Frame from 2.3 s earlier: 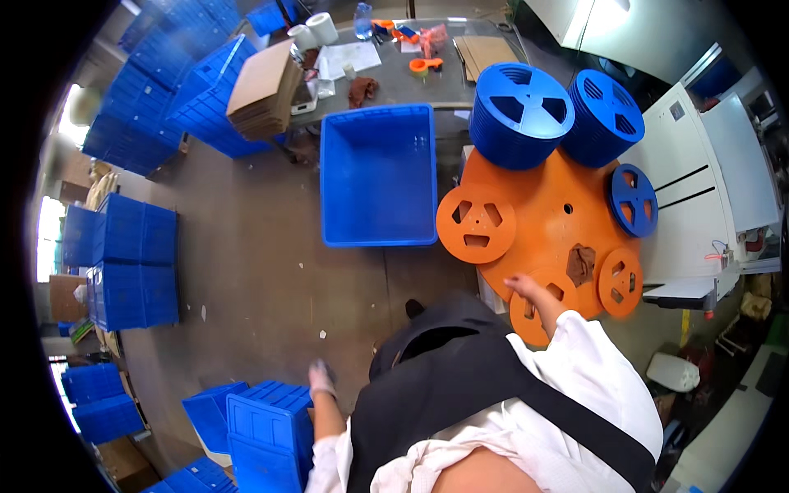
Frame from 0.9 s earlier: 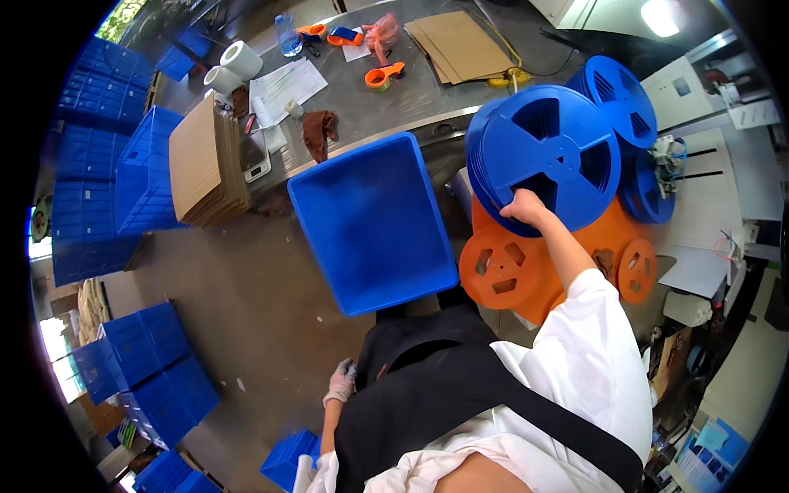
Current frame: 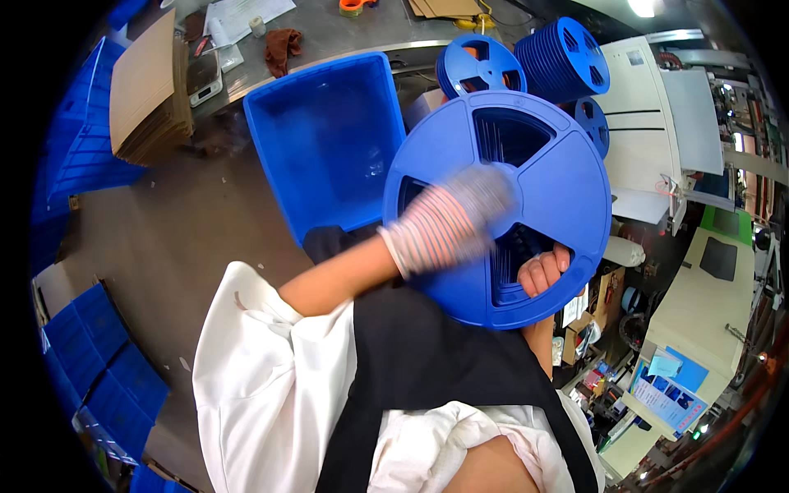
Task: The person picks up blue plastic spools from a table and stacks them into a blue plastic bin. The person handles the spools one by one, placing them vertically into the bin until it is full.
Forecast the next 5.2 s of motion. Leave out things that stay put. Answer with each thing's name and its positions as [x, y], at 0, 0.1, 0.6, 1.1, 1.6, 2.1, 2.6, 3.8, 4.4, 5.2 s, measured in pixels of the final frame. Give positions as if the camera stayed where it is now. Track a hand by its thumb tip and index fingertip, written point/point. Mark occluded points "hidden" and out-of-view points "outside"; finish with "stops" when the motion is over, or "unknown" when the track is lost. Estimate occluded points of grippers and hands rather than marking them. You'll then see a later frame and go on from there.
blue plastic spool: [499, 201] [503, 208] [518, 209] [419, 176] [306, 130] [306, 127] [286, 140] [288, 177] [259, 151] [315, 160]
blue plastic spool: hidden hidden hidden [492, 229] [490, 210] [491, 212] [493, 207] [478, 206] [477, 197] [442, 225]
left hand: [492, 231]/[507, 192] [417, 181]/[412, 149] [424, 237]/[454, 224] [351, 230]/[363, 219] [254, 201]/[263, 192] [247, 200]/[254, 190] [293, 190]/[294, 177] [252, 186]/[252, 185] [194, 221]/[198, 219] [302, 165]/[300, 165]
right hand: [584, 286]/[564, 267] [588, 288]/[569, 268] [602, 271]/[585, 252] [582, 251]/[561, 224] [587, 257]/[568, 239] [589, 259]/[572, 239] [588, 277]/[570, 258] [554, 236]/[533, 219] [573, 264]/[555, 243] [518, 261]/[499, 246]

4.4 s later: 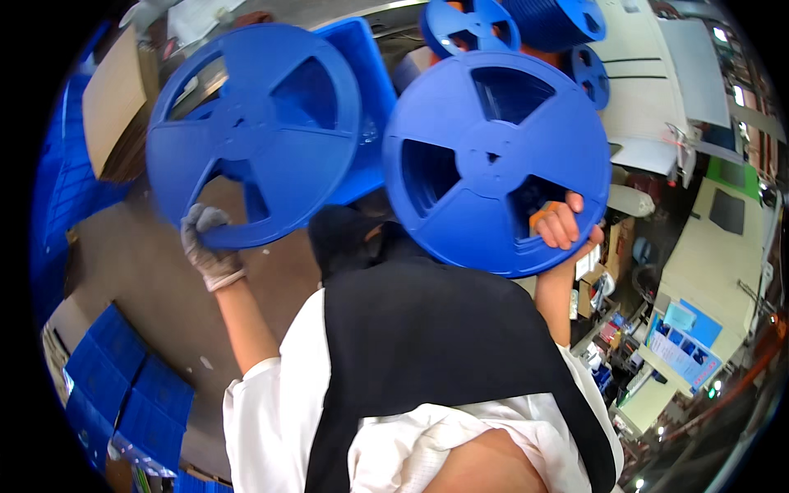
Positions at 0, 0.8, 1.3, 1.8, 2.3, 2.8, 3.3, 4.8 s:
blue plastic spool: [250, 133] [313, 134] [313, 153] [302, 155] [302, 155] [302, 155] hidden hidden
blue plastic spool: [494, 160] [451, 185] [422, 171] [409, 162] [457, 158] [448, 147] [331, 138] [307, 142]
blue plastic spool: hidden hidden hidden hidden hidden [491, 186] [456, 164] [433, 147]
left hand: [189, 219]/[194, 216] [299, 141]/[297, 141] [310, 169]/[296, 173] [384, 148]/[373, 127] [378, 208]/[387, 173] [368, 215]/[377, 198] [316, 202]/[317, 193] [379, 214]/[391, 192]
right hand: [600, 230]/[580, 208] [542, 227]/[520, 211] [509, 204]/[491, 197] [508, 186]/[482, 180] [562, 184]/[537, 175] [553, 150]/[526, 145] [530, 172]/[509, 163] [537, 149]/[514, 150]

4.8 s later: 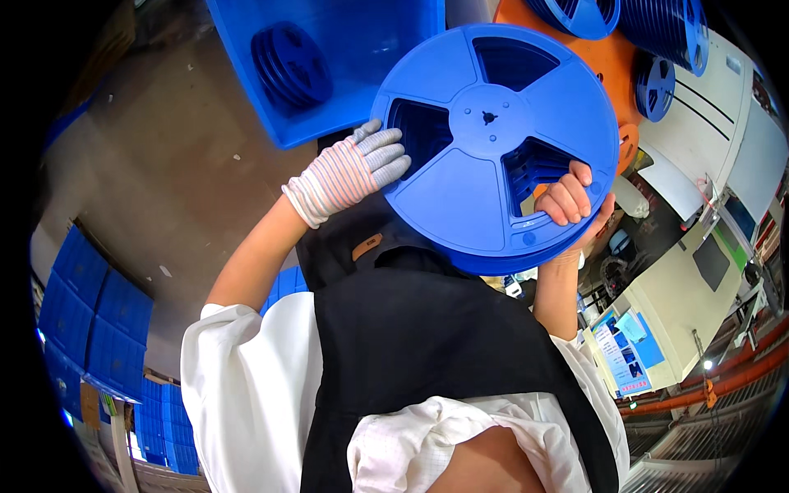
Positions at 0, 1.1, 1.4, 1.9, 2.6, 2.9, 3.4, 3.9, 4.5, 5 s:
blue plastic spool: [492, 133] [317, 64] [315, 63] [315, 63] hidden hidden hidden hidden hidden hidden
blue plastic spool: hidden [466, 136] [461, 130] [498, 132] [410, 68] [382, 62] [409, 100] [423, 122] [406, 105] [264, 96]
blue plastic spool: hidden hidden hidden hidden [548, 174] [505, 148] [499, 78] [499, 94] [468, 73] [428, 140]
left hand: [383, 182]/[406, 158] [319, 90]/[316, 88] [307, 120]/[302, 119] [403, 207]/[426, 164] [325, 163]/[335, 145] [388, 204]/[389, 177] [439, 248]/[440, 211] [442, 147]/[431, 85] [374, 150]/[379, 80] [252, 128]/[286, 113]
right hand: [616, 195]/[590, 180] [555, 181]/[524, 162] [564, 173]/[531, 164] [611, 190]/[591, 184] [604, 217]/[586, 196] [588, 199]/[555, 170] [505, 195]/[486, 159] [510, 211]/[494, 173] [501, 188]/[485, 156] [515, 171]/[488, 155]

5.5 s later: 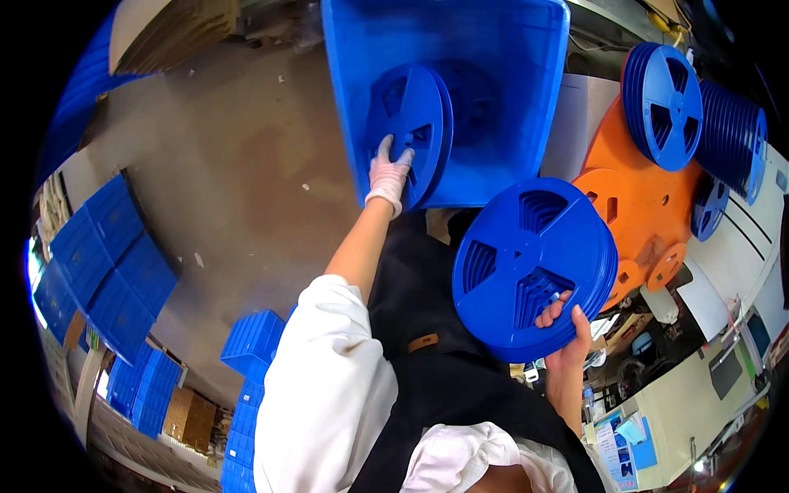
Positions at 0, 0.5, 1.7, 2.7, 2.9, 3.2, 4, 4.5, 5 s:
blue plastic spool: [409, 136] [437, 109] hidden hidden hidden hidden hidden hidden hidden
blue plastic spool: [528, 259] [550, 261] [495, 202] [425, 112] [449, 119] hidden hidden hidden hidden
blue plastic spool: hidden hidden [598, 279] [567, 267] [578, 278] [570, 286] [493, 203] [419, 119] [433, 111]
blue plastic spool: hidden hidden hidden hidden hidden hidden [597, 289] [564, 273] [576, 272]
left hand: [411, 152]/[387, 135] [432, 157]/[410, 131] [424, 280]/[429, 261] [447, 158]/[429, 128] [483, 191]/[476, 148] [563, 383]/[605, 339] [415, 283]/[422, 269] [415, 207]/[409, 186] [447, 166]/[433, 132]
right hand: [579, 304]/[564, 293] [617, 331]/[589, 324] [641, 319]/[619, 290] [632, 330]/[604, 314] [648, 352]/[625, 348] [649, 362]/[625, 361] [642, 316]/[620, 298] [625, 309]/[603, 299] [641, 338]/[615, 326]

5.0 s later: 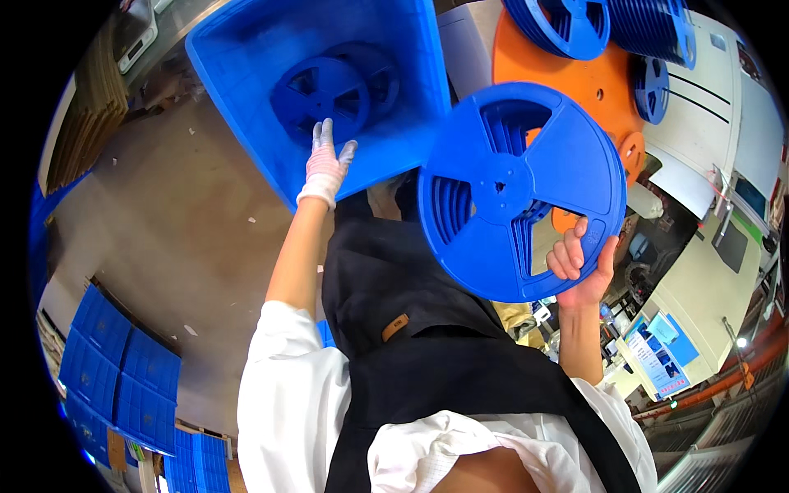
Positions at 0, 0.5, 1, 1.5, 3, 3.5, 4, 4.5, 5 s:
blue plastic spool: [512, 190] [503, 198] [509, 201] [386, 163] [330, 106] hidden hidden hidden hidden
blue plastic spool: hidden hidden hidden [549, 192] [503, 186] [523, 185] [387, 146] [310, 138] [321, 104]
blue plastic spool: hidden hidden hidden hidden [490, 104] [503, 108] [566, 204] [543, 197] [522, 168]
left hand: [354, 143]/[329, 118] [519, 306]/[550, 243] [392, 246]/[413, 231] [335, 253]/[338, 238] [400, 192]/[378, 134] [426, 286]/[446, 224] [343, 246]/[347, 229] [322, 185]/[322, 179] [339, 132]/[307, 116]
right hand: [619, 234]/[582, 231] [636, 252]/[608, 259] [649, 210]/[595, 178] [617, 224]/[591, 212] [627, 222]/[601, 212] [641, 201]/[613, 188] [606, 220]/[582, 213] [630, 211]/[602, 208] [637, 215]/[607, 224]

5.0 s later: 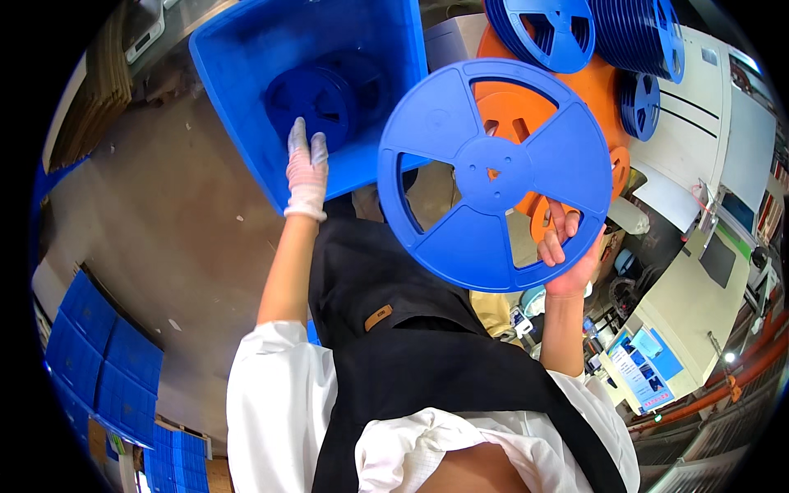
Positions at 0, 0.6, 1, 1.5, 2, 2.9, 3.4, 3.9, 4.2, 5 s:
blue plastic spool: [493, 175] [478, 183] [475, 165] [319, 158] [281, 148] [301, 131] [264, 144] [257, 124] stops
left hand: [325, 136]/[298, 119] [412, 164]/[397, 114] [413, 173]/[401, 139] [341, 178]/[373, 152] [252, 168]/[307, 132] [309, 130]/[285, 126] [286, 160]/[271, 152] [322, 130]/[318, 118] [314, 132]/[318, 120] [307, 138]/[308, 121]
right hand: [606, 221]/[574, 230] [580, 225]/[563, 245] [590, 205]/[560, 214] [479, 242]/[436, 178] [419, 116]/[410, 118] [370, 67]/[385, 60] [305, 156]/[311, 132] [367, 85]/[377, 72] [375, 71]/[385, 58] [302, 141]/[304, 140]

